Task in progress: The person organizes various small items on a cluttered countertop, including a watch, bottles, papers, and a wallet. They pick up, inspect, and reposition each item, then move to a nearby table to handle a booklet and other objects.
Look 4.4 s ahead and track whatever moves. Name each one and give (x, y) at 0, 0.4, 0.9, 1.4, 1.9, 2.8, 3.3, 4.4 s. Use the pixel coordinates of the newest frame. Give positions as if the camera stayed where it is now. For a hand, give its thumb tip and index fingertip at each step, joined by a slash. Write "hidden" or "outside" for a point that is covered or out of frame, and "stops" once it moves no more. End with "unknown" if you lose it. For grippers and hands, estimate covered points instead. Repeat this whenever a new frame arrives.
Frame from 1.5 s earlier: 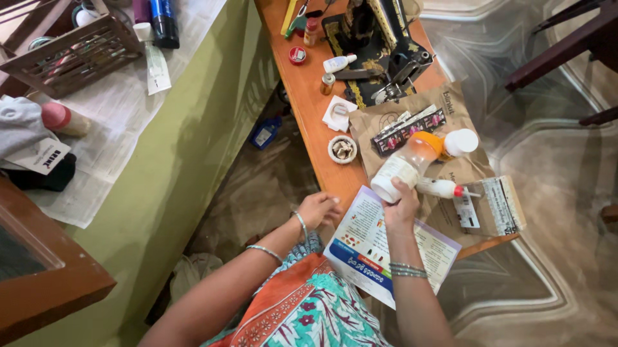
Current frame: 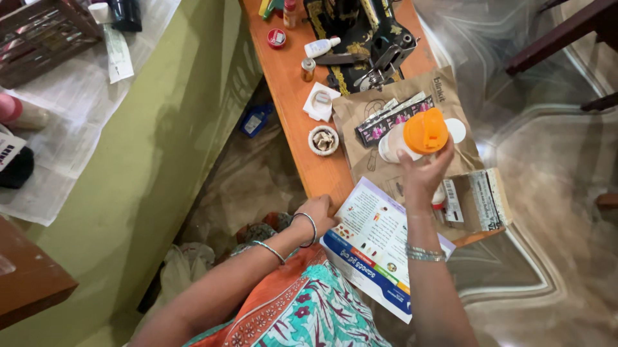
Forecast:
printed leaflet with blue band: (379, 246) (381, 243) (368, 228) (530, 93) (498, 39) (442, 71) stops
left hand: (338, 219)/(329, 205) (339, 216)/(338, 211) (336, 190)/(340, 186) (295, 171)/(299, 168) (263, 184)/(268, 181) (272, 189)/(276, 187) (278, 196)/(282, 194) (330, 197)/(321, 175)
right hand: (400, 153)/(448, 136) (425, 231)/(442, 220) (402, 233)/(410, 217) (561, 146)/(586, 126) (522, 64)/(540, 52) (468, 93)/(488, 83) (466, 104)/(482, 90) (318, 196)/(317, 172)

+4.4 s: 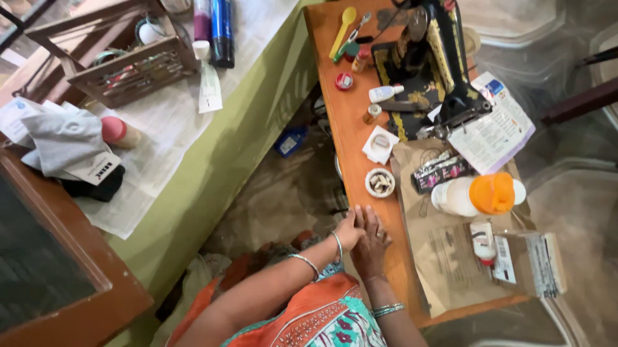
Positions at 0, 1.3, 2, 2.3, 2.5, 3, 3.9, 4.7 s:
blue bottle with red cap: (289, 142) (289, 142) (289, 142) (289, 142) (289, 142) (289, 142) (289, 142) (288, 192)
left hand: (364, 231)/(355, 207) (326, 255)/(327, 238) (303, 250)/(300, 234) (301, 239)/(302, 228) (301, 237)/(300, 227) (299, 228)/(294, 216) (286, 203)/(278, 188) (291, 226)/(289, 211)
right hand: (357, 231)/(360, 208) (339, 231)/(339, 212) (318, 229)/(317, 217) (317, 220)/(319, 208) (315, 217)/(316, 203) (318, 202)/(320, 191) (287, 168)/(291, 146) (301, 176)/(311, 171)

